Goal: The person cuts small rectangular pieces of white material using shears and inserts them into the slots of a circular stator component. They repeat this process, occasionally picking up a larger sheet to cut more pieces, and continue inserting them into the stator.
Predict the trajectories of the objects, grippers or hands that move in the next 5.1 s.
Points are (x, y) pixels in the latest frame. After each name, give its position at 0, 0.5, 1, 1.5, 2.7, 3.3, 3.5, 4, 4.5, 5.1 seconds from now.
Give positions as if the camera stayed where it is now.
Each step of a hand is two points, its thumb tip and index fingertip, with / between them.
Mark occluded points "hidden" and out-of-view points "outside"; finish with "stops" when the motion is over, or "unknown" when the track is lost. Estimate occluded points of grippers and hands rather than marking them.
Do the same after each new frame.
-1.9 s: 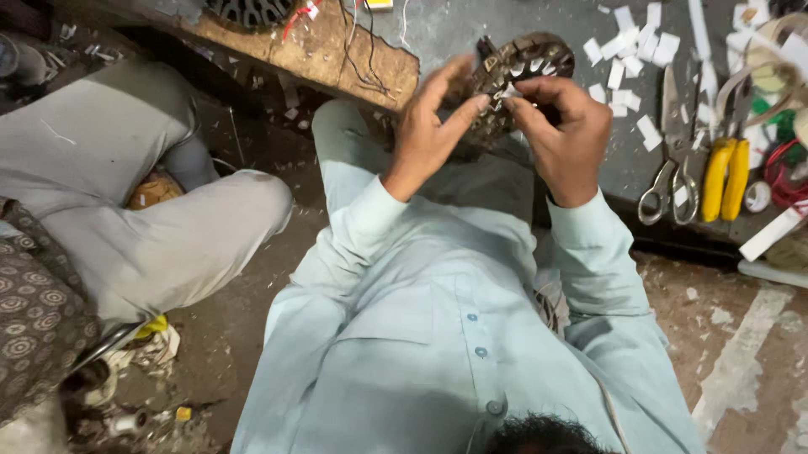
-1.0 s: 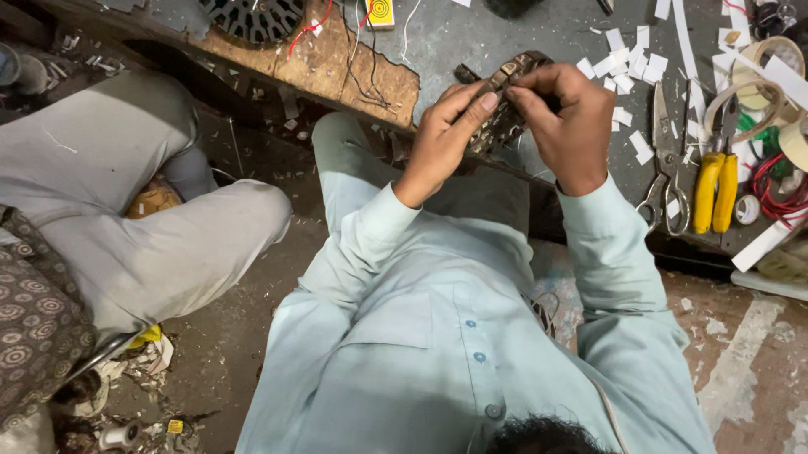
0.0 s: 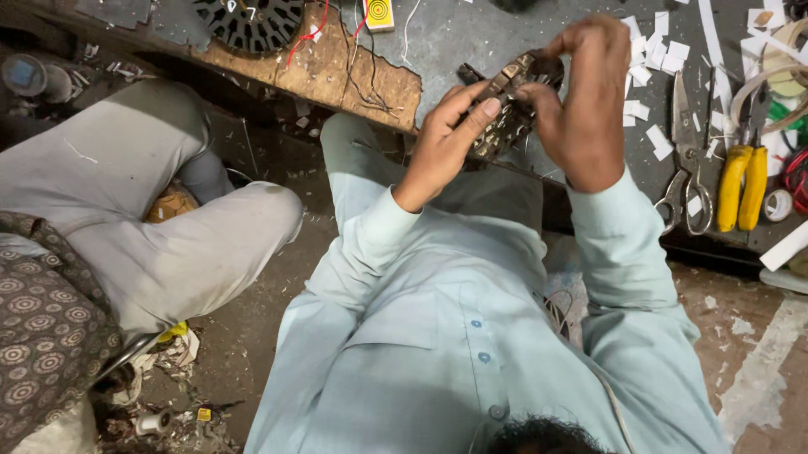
round slotted metal stator: (514, 103) (510, 106) (521, 104) (520, 101) (546, 108) stops
large metal shears: (687, 151) (687, 151) (687, 151) (687, 151) (708, 158) (656, 214) (648, 222) (687, 185) (641, 225) (630, 206)
left hand: (491, 107)/(498, 84) (494, 102)/(496, 79) (493, 101)/(499, 80) (491, 109)/(492, 79) (561, 188)/(575, 177) (631, 135)/(626, 134) (647, 156)/(661, 147) (607, 197)/(616, 186) (615, 131)/(625, 121) (588, 243)/(607, 240)
right hand: (532, 88)/(562, 60) (530, 81)/(543, 60) (527, 85)/(541, 59) (515, 126)/(512, 95) (666, 188)/(673, 177) (616, 243)/(636, 237) (596, 239)/(594, 242) (624, 208)/(621, 200) (589, 236)/(589, 234) (596, 244)/(583, 235)

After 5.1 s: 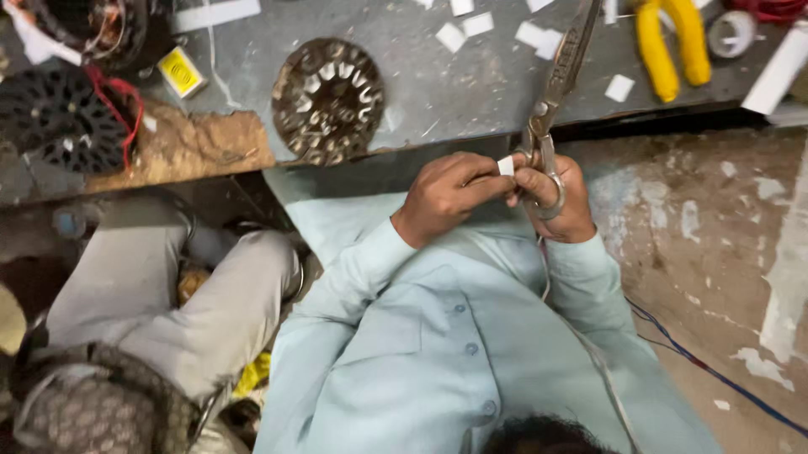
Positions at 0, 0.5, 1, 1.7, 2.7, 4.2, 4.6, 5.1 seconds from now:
large metal shears: (543, 113) (531, 143) (435, 219) (510, 164) (429, 207) (600, 13) stops
small white paper piece: (506, 165) (474, 189) (397, 164) (456, 199) (371, 176) (421, 184) (406, 139) (312, 108)
left hand: (496, 188)/(510, 179) (457, 197)/(461, 184) (391, 166)/(389, 142) (444, 205)/(445, 196) (368, 178)/(365, 160) (405, 194)/(403, 178) (383, 171)/(353, 145) (319, 134)/(293, 108)
right hand: (524, 174)/(512, 167) (477, 194)/(490, 189) (470, 280)/(458, 248) (459, 200)/(461, 193) (448, 258)/(458, 251) (436, 169)/(434, 160) (422, 141)/(417, 131) (325, 110)/(324, 103)

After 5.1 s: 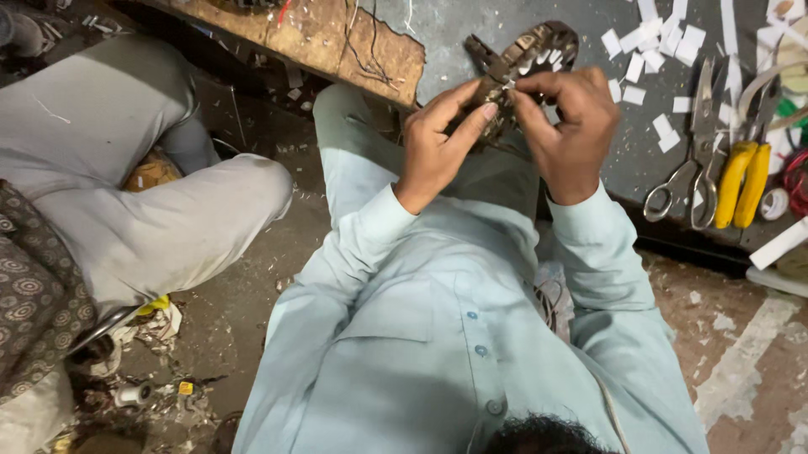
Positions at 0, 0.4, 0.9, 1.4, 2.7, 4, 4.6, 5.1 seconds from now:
large metal shears: (701, 146) (701, 146) (701, 146) (701, 146) (701, 146) (628, 218) (638, 205) (564, 229)
small white paper piece: hidden hidden hidden hidden hidden hidden (605, 190) (597, 173)
left hand: (489, 109)/(479, 74) (494, 96)/(498, 68) (500, 99)/(497, 63) (494, 92)/(499, 57) (504, 92)/(512, 70) (628, 173)/(658, 167) (598, 188)/(605, 181) (596, 166)/(600, 155)
right hand: (517, 94)/(526, 88) (527, 82)/(535, 74) (540, 71)/(558, 35) (535, 68)/(558, 48) (533, 127)/(534, 82) (585, 234)/(586, 237) (581, 226)/(582, 225) (546, 274)/(546, 273)

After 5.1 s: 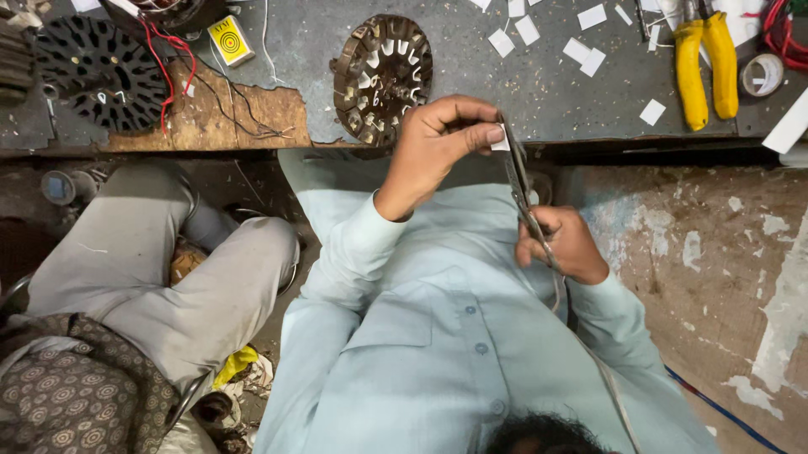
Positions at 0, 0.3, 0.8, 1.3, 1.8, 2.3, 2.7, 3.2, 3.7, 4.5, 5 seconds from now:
round slotted metal stator: (383, 79) (383, 79) (383, 79) (383, 79) (383, 79) (383, 79) (383, 79) (383, 79) (351, 90) (351, 84) (344, 80)
large metal shears: (521, 192) (563, 175) (573, 156) (495, 205) (580, 155) (633, 37) stops
small white paper piece: (500, 137) (509, 163) (517, 186) (481, 147) (452, 134) (489, 170) (476, 183) (398, 185) (320, 102) hidden hidden
left hand: (493, 133)/(497, 117) (507, 159)/(515, 134) (508, 188)/(523, 178) (472, 145)/(473, 123) (457, 141)/(448, 117) (479, 176)/(480, 161) (459, 187)/(462, 173) (386, 187)/(380, 180) (328, 121)/(317, 91) (342, 113)/(338, 74) (337, 104)/(329, 67)
right hand: (517, 246)/(526, 241) (518, 218)/(524, 200) (517, 193)/(515, 186) (511, 278)/(488, 238) (546, 201)/(557, 184) (502, 173)/(499, 167) (487, 178)/(484, 172) (413, 189)/(407, 173) (330, 109)/(330, 104) (353, 69)/(331, 37) (362, 84)/(335, 70)

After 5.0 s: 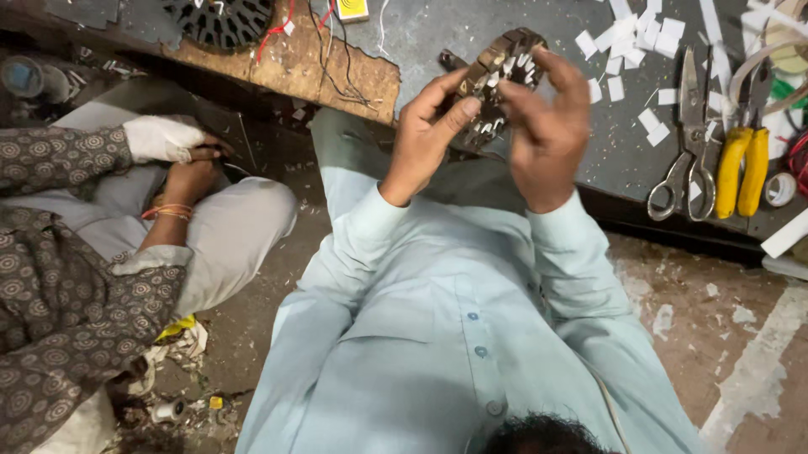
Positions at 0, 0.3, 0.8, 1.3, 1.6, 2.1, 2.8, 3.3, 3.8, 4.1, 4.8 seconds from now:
round slotted metal stator: (500, 88) (497, 96) (522, 102) stops
large metal shears: (691, 136) (691, 136) (683, 150) (612, 215) (611, 190) (596, 214) (532, 237) (616, 225) (536, 241) (509, 241) (706, 152)
small white paper piece: hidden hidden hidden (588, 220) (565, 212) (568, 218) (539, 180) (559, 239) (530, 205) (511, 193) (534, 225)
left hand: (474, 106)/(473, 71) (469, 102)/(470, 70) (625, 132)/(653, 97) (572, 219)/(588, 205) (561, 210)/(568, 200) (559, 217)/(565, 207) (535, 184)/(545, 153) (554, 235)/(553, 228) (526, 207)/(528, 194) (507, 193)/(511, 178) (524, 226)/(527, 214)
right hand: (510, 97)/(505, 78) (502, 125)/(495, 93) (661, 212)/(673, 198) (574, 235)/(571, 242) (568, 223)/(562, 214) (552, 240)/(551, 235) (517, 289)/(524, 276) (561, 243)/(564, 234) (523, 292)/(509, 277) (503, 299)/(508, 286) (636, 215)/(640, 208)

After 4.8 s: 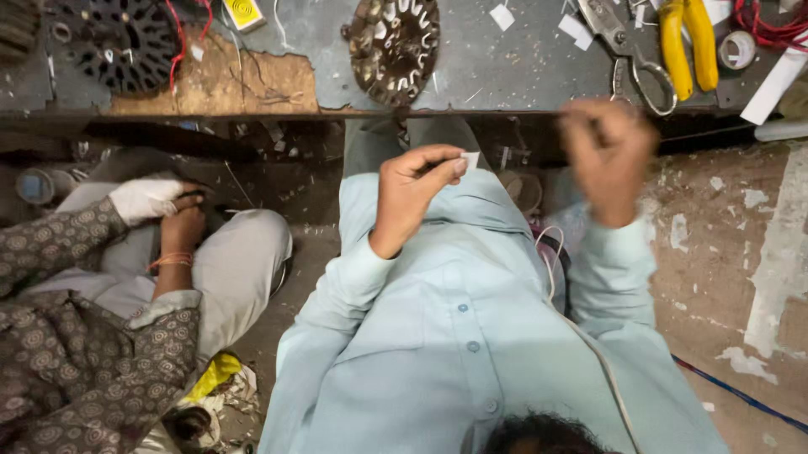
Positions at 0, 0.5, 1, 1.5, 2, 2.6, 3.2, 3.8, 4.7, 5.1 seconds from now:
round slotted metal stator: (393, 44) (393, 44) (393, 44) (393, 44) (386, 23) (390, 29) (387, 29) (396, 27) stops
small white paper piece: (468, 161) (455, 159) (454, 146) (451, 118) (388, 29) hidden hidden hidden hidden hidden
left hand: (458, 165)/(460, 153) (441, 163)/(445, 150) (437, 148)/(439, 129) (418, 124)/(395, 92) (385, 72)/(368, 34) (390, 72)/(375, 37) (397, 74)/(380, 35) (395, 75)/(379, 32) (395, 85)/(381, 36) (400, 80)/(383, 30)
right hand: (569, 120)/(570, 111) (462, 158)/(463, 151) (470, 139)/(472, 129) (460, 119)/(466, 107) (395, 35)/(405, 32) (407, 22)/(409, 24) (397, 15)/outside (412, 23)/outside (402, 59)/(392, 34) (422, 54)/(401, 26)

